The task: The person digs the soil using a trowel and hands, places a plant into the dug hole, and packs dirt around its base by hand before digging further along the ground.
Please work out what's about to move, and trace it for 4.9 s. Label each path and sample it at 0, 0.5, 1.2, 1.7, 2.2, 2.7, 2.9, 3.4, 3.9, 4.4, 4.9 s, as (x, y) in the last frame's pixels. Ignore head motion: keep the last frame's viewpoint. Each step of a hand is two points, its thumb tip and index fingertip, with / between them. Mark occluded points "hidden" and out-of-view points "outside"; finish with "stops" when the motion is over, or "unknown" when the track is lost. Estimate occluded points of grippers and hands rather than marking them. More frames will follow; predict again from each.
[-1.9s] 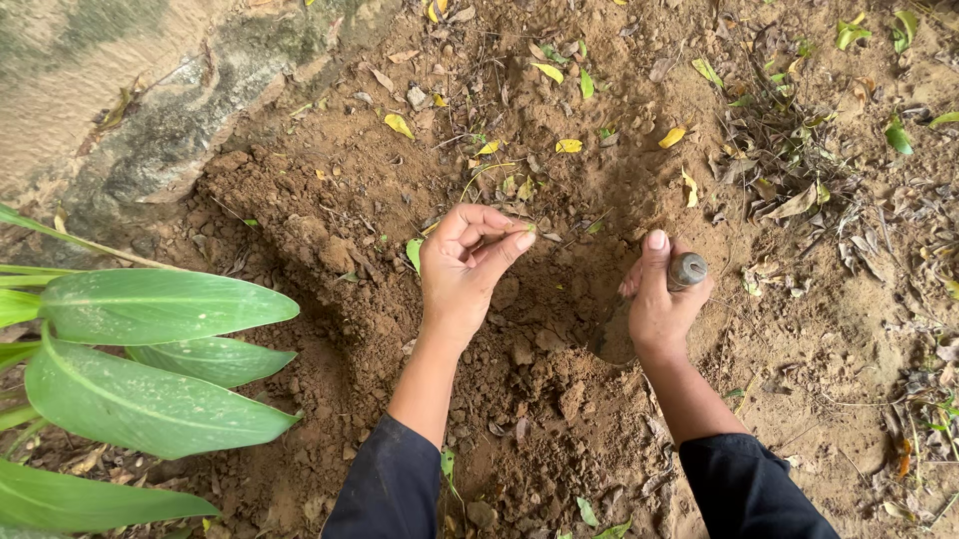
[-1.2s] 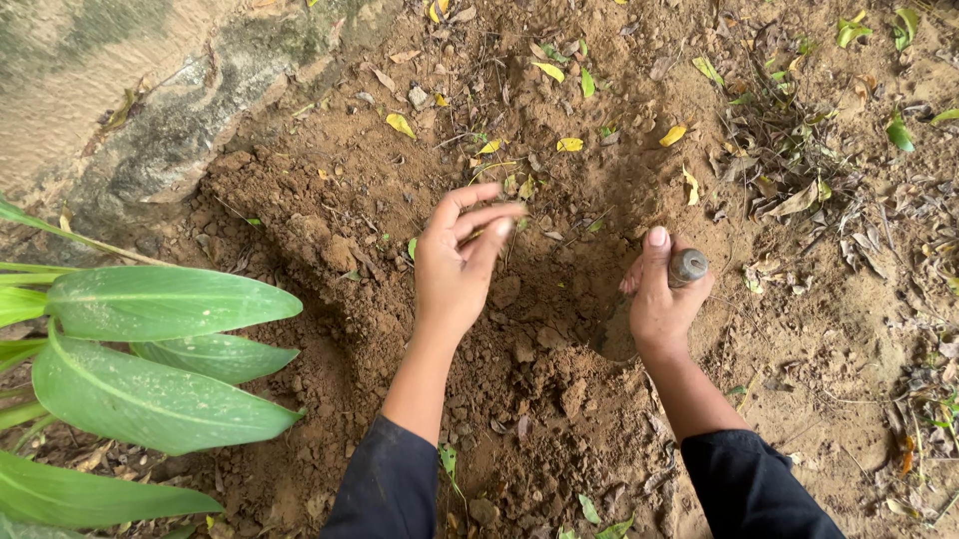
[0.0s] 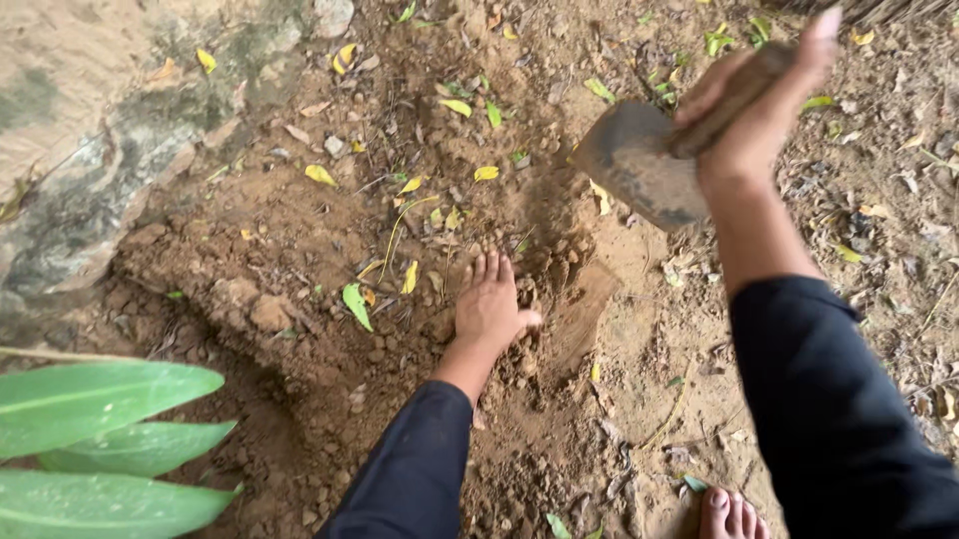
wooden-handled metal trowel: (667, 153) (668, 126) (666, 208) (593, 283) (720, 119) (656, 43) (601, 100) (605, 53) (623, 182) (648, 246) (587, 323)
left hand: (543, 306)/(504, 251) (522, 293)/(509, 266) (520, 295)/(512, 247) (515, 302)/(513, 265) (549, 243)/(515, 208) (545, 268)/(506, 199) (545, 264)/(507, 200) (532, 257)/(519, 256) (544, 277)/(514, 236) (589, 371)/(533, 289) (484, 367)/(479, 297)
right hand: (844, 53)/(730, 105) (805, 39)/(732, 68) (666, 130)/(646, 178) (584, 228)/(580, 240) (916, 67)/(810, 90) outside (672, 17)/(640, 71) outside/(653, 2) (694, 111)/(663, 142) (732, 207)/(690, 218) (573, 290)/(570, 303)

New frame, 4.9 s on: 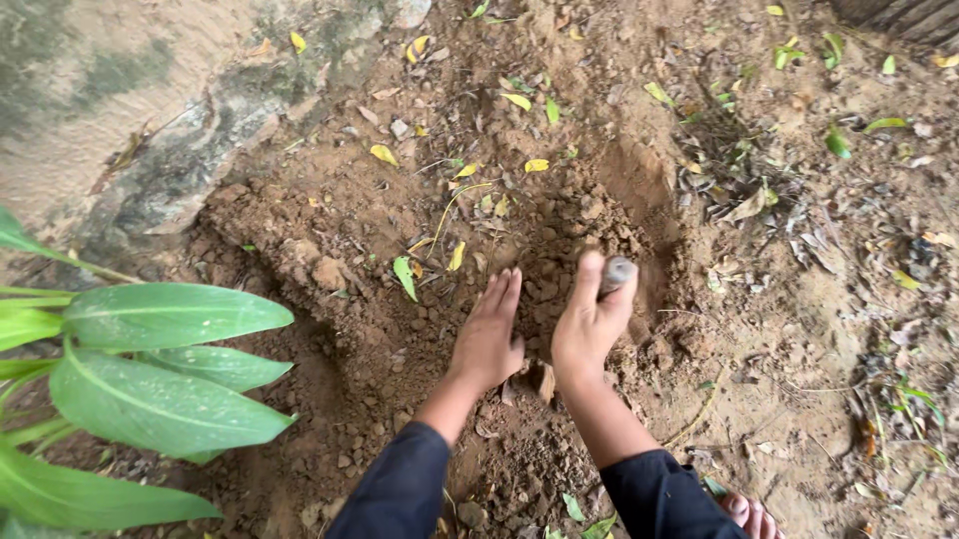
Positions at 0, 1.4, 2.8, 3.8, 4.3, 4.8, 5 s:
wooden-handled metal trowel: (611, 292) (587, 311) (623, 284) (647, 97) (664, 64) (658, 64) (641, 80)
left hand: (508, 334)/(512, 267) (399, 356)/(344, 356) (539, 355)/(569, 321) (567, 204)/(549, 167) (568, 192)/(557, 161) (563, 214)/(549, 191) (562, 228)/(539, 195)
right hand: (602, 258)/(598, 273) (592, 235)/(585, 267) (641, 223)/(641, 241) (621, 101)/(616, 95) (644, 62)/(640, 69) (634, 62)/(638, 67) (620, 79)/(628, 80)

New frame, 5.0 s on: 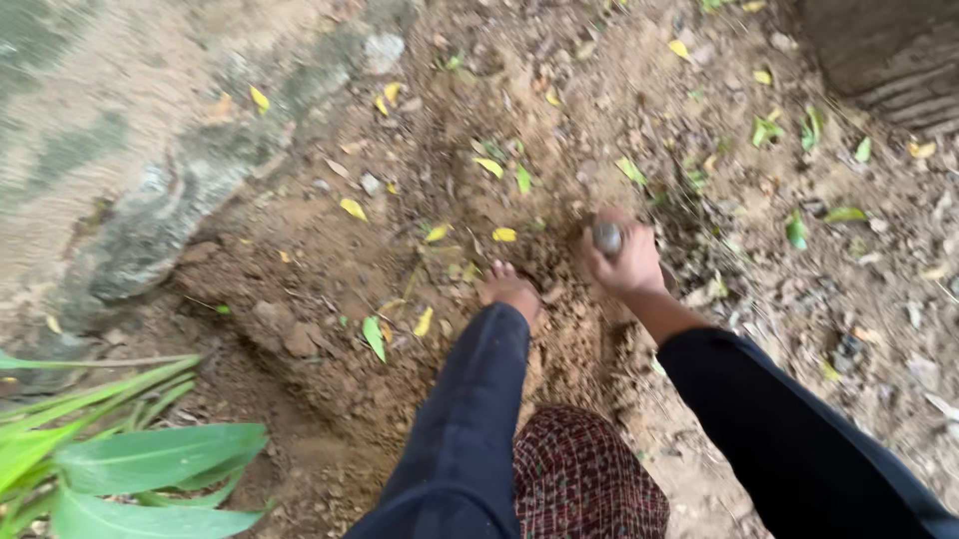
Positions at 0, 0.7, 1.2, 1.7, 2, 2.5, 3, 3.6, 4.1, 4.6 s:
wooden-handled metal trowel: (608, 243) (598, 204) (586, 246) (642, 180) (745, 36) (641, 80) (656, 161) (659, 244) (628, 235) (663, 162)
left hand: (527, 315)/(511, 272) (536, 298)/(514, 268) (527, 298)/(515, 259) (529, 286)/(509, 264) (532, 281)/(509, 262) (535, 278)/(512, 256) (531, 277)/(506, 257) (541, 274)/(524, 260) (550, 223)/(533, 203) (572, 196)/(546, 185)
right hand: (587, 237)/(597, 237) (579, 212)/(595, 194) (566, 249)/(573, 217) (614, 130)/(616, 135) outside outside/(671, 16) (736, 84)/(701, 124) (720, 187)/(685, 210) (650, 199)/(621, 223) (763, 98)/(698, 138)

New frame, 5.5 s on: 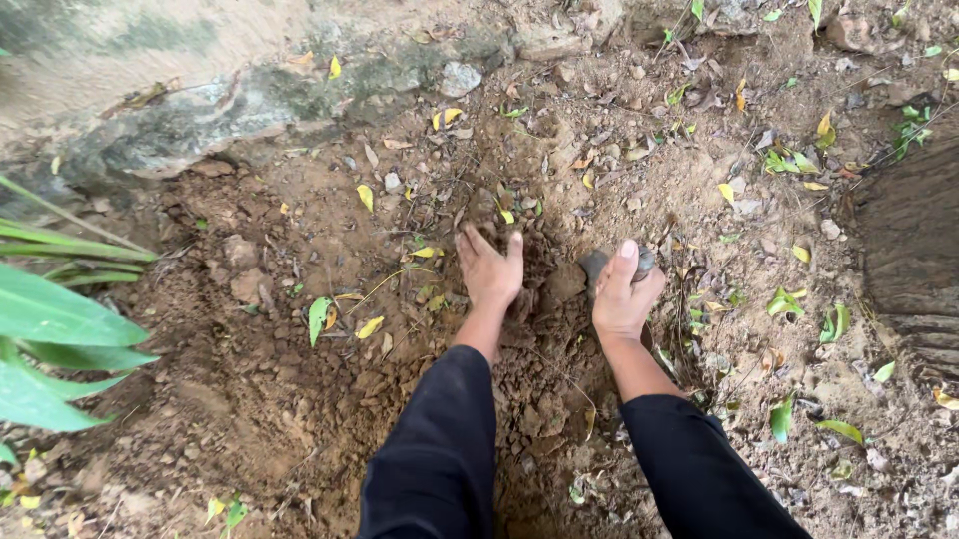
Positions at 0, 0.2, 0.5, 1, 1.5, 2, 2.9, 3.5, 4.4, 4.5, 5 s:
wooden-handled metal trowel: (617, 273) (614, 272) (618, 264) (578, 122) (569, 100) (581, 180) (553, 117) (555, 92) (589, 155) (655, 167) (714, 202)
left hand: (517, 233)/(468, 217) (529, 246)/(481, 217) (531, 244)/(507, 219) (495, 295)/(457, 246) (482, 285)/(473, 282) (472, 263)/(466, 255) (478, 267)/(479, 274) (476, 264)/(479, 272) (478, 263)/(479, 268) (473, 265)/(475, 268) (498, 295)/(469, 275)
right hand: (631, 245)/(612, 275) (605, 245)/(595, 277) (608, 230)/(606, 250) (580, 21)/(602, 13) (555, 18)/(545, 55) (584, 99)/(570, 148) (567, 2)/(550, 57) outside/(534, 32) (460, 166)/(508, 152) (510, 156)/(556, 144) (603, 274)/(672, 257)

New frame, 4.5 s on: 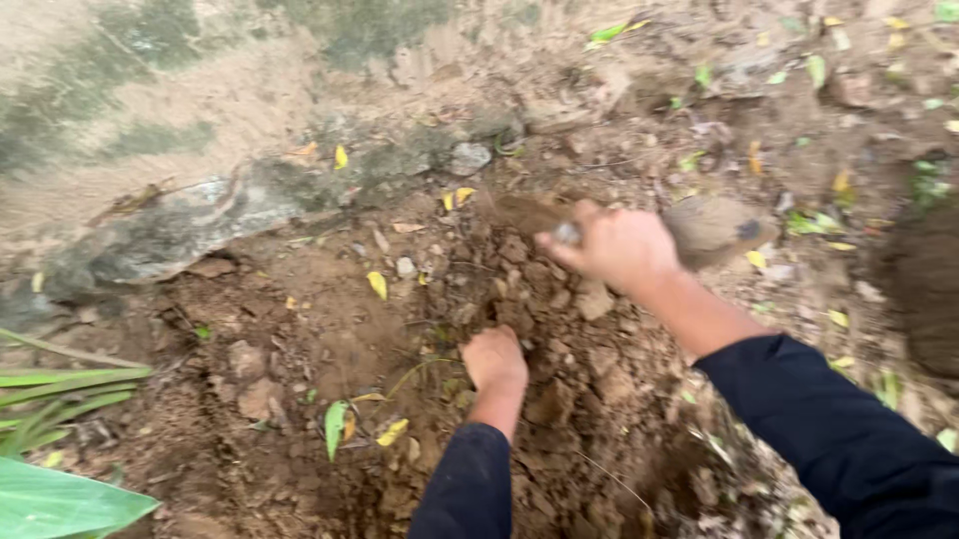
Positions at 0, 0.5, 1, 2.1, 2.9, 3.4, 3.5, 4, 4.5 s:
wooden-handled metal trowel: (682, 232) (749, 270) stops
left hand: (502, 344)/(503, 346) (532, 377)/(498, 356) (506, 354)/(507, 354) (510, 352)/(490, 331) (535, 224)/(490, 206) (524, 303)/(489, 272) (531, 315)/(490, 285) (550, 288)/(503, 256) (583, 415)/(530, 353)
right hand: (540, 242)/(586, 225) (648, 354)/(720, 332) (577, 299)/(637, 231) (589, 285)/(594, 248) (588, 296)/(588, 264) (590, 295)/(590, 266) (589, 293)/(590, 264) (591, 300)/(591, 272) (595, 372)/(596, 333)

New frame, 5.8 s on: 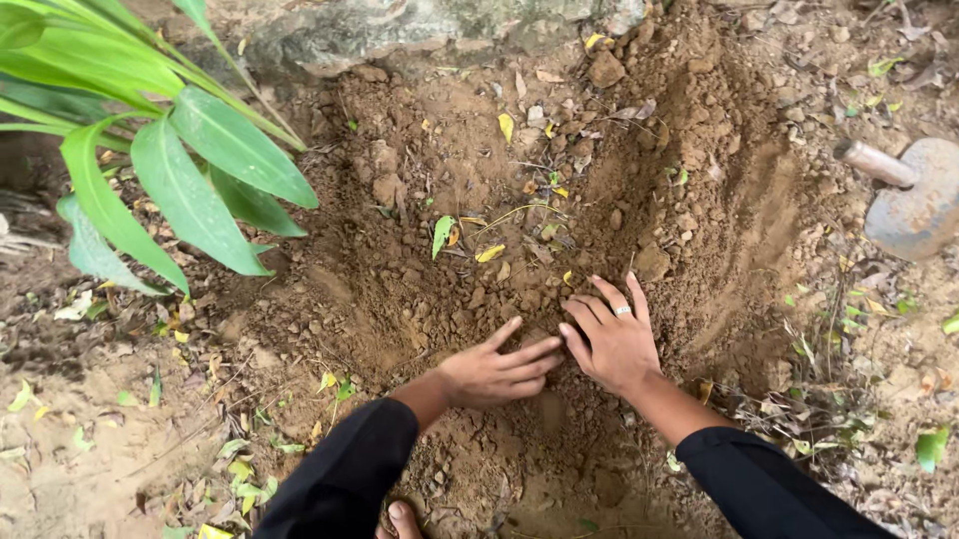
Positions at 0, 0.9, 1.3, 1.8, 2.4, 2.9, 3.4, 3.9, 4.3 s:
wooden-handled metal trowel: (908, 192) (908, 192) (908, 192) (908, 192) (908, 192) (879, 180) (804, 144) (576, 188) (477, 144)
left hand: (509, 389)/(535, 374) (549, 299)/(527, 279) (601, 284)/(600, 257) (660, 286)/(652, 240) (602, 222)/(599, 188) (544, 220)/(537, 191) (487, 245)/(512, 173) (257, 341)/(265, 311) (274, 212)/(269, 164)
right hand: (564, 325)/(569, 300) (591, 321)/(603, 285) (670, 281)/(634, 251) (681, 285)/(659, 258) (832, 186)/(833, 161) (854, 194)/(835, 169) (750, 203)/(741, 192) (463, 249)/(430, 228) (292, 201)/(318, 178)

